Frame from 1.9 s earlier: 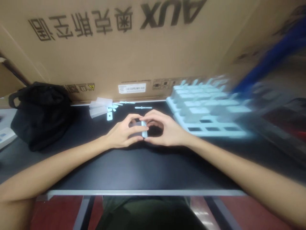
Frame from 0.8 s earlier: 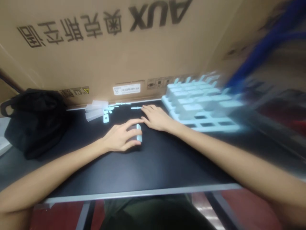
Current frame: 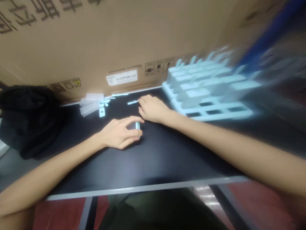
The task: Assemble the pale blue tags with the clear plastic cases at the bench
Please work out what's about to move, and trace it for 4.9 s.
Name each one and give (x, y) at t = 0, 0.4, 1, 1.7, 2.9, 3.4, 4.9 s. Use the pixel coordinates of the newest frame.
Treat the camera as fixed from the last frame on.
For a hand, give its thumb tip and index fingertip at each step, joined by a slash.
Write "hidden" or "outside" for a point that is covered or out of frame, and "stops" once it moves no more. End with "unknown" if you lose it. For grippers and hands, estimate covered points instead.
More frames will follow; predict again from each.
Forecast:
clear plastic case: (131, 127) (132, 128) (132, 129) hidden (135, 128) (135, 125) (138, 126)
pale blue slotted lid: (138, 127) (138, 128) (135, 124) (136, 125) (136, 122) stops
pale blue stick tag: (135, 102) (139, 117) (140, 107) (138, 112) (133, 117) (134, 114) (123, 122)
left hand: (138, 137)/(139, 134) (138, 139)/(139, 135) (135, 134)/(139, 127) (137, 135)/(143, 133) (135, 131)/(135, 119) (133, 130)/(134, 116) (136, 131)/(135, 118)
right hand: (140, 108)/(139, 104) (150, 121)/(145, 118) (137, 119)/(141, 115) (137, 121)/(139, 124) (132, 127)/(134, 117) (129, 126)/(140, 114) (136, 116)/(137, 119)

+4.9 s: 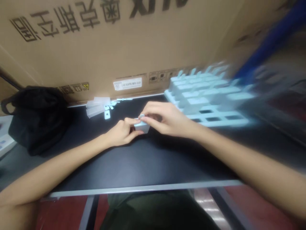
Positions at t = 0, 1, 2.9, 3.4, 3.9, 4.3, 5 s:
clear plastic case: (142, 128) (141, 127) (219, 106) (219, 106) (220, 105) (222, 106) hidden
pale blue slotted lid: (141, 124) (140, 121) (225, 96) (224, 96) (223, 96) (224, 96) hidden
left hand: (140, 134)/(139, 120) (140, 132)/(137, 119) (143, 134)/(143, 132) (142, 134)/(143, 133) (142, 134)/(143, 133) (134, 124)/(133, 121) (121, 114)/(122, 111)
right hand: (143, 118)/(142, 121) (143, 117)/(152, 119) (204, 104)/(221, 103) unknown

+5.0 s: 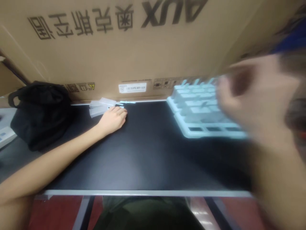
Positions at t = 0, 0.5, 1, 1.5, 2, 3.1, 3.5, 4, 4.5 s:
clear plastic case: (98, 112) (102, 110) (105, 117) (154, 114) (147, 122) (144, 129) (146, 126) (148, 121) (160, 112)
pale blue slotted lid: hidden (121, 109) (134, 122) (141, 129) (144, 133) (143, 136) (143, 134) (147, 129) (153, 118)
left hand: (124, 116)/(125, 113) (101, 114)/(95, 111) (105, 125)/(100, 116) (144, 135)/(144, 116) (143, 138)/(144, 123) (144, 138)/(140, 128) (127, 118)/(126, 115) (131, 106)/(132, 104) (139, 109)/(141, 105)
right hand: (215, 82)/(224, 69) (134, 118)/(132, 115) (138, 129)/(136, 127) (150, 120)/(152, 117) (151, 129)/(145, 108) (148, 134)/(140, 121) (149, 134)/(140, 117) (153, 129)/(147, 111) (162, 115)/(162, 105)

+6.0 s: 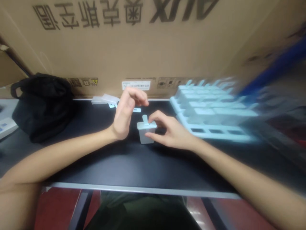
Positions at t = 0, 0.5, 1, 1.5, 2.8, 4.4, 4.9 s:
clear plastic case: (147, 134) (157, 135) (159, 135) (159, 135) (155, 128) (241, 128) (245, 127)
pale blue slotted lid: (147, 126) (159, 128) (160, 129) (161, 129) (155, 122) (250, 119) hidden
pale blue stick tag: (145, 120) (160, 122) (163, 122) (164, 121) (159, 116) (259, 114) hidden
clear plastic case: (110, 99) (110, 99) (110, 99) (110, 99) (110, 99) (115, 102) (126, 105)
left hand: (133, 100)/(143, 103) (156, 139)/(156, 129) (156, 138)/(161, 128) (155, 138)/(160, 127) (151, 134)/(149, 124) (105, 103)/(106, 96) (106, 104)/(107, 102)
right hand: (148, 134)/(151, 127) (159, 133)/(166, 130) (163, 126)/(167, 130) (162, 125)/(168, 129) (149, 123)/(152, 119) (223, 126)/(238, 117) (228, 122)/(229, 115)

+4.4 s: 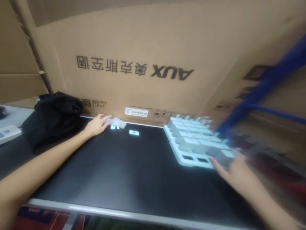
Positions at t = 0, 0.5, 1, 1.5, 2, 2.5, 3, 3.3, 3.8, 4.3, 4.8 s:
clear plastic case: (118, 123) (128, 126) (133, 129) (145, 137) (160, 142) (155, 144) (165, 153) (157, 158) (154, 158) stops
pale blue slotted lid: (134, 133) (134, 133) (134, 133) (141, 148) (143, 150) (145, 154) (152, 159) (148, 160) stops
left hand: (110, 122)/(111, 116) (111, 123)/(111, 121) (126, 137)/(128, 135) (141, 158)/(138, 153) (138, 153)/(137, 155) (140, 157)/(141, 155) (147, 164)/(146, 157) (146, 162)/(144, 157) (145, 165)/(144, 156) (145, 164)/(143, 158) (126, 132)/(126, 130)
right hand: (209, 157)/(221, 151) (209, 152)/(210, 147) (140, 140)/(140, 141) (145, 141)/(141, 134) (155, 145)/(156, 142) (157, 149)/(154, 139) (160, 154)/(156, 148) (155, 163)/(149, 152) (154, 164)/(149, 146) stops

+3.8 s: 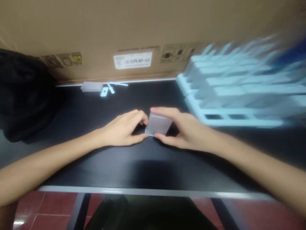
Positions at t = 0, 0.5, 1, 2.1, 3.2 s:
clear plastic case: (158, 125) (157, 126) (157, 124) (167, 106) (157, 116)
pale blue slotted lid: (150, 134) (148, 134) (147, 134) (153, 113) (146, 110)
pale blue stick tag: (110, 88) (110, 88) hidden (131, 112) (133, 104)
left hand: (146, 135)/(144, 125) (146, 135)/(142, 128) (117, 98)/(118, 95) (133, 115)/(133, 113) (136, 111)/(129, 109)
right hand: (157, 135)/(148, 112) (157, 136)/(149, 111) (160, 135)/(148, 111) (165, 112)/(167, 94) (160, 118)/(160, 106)

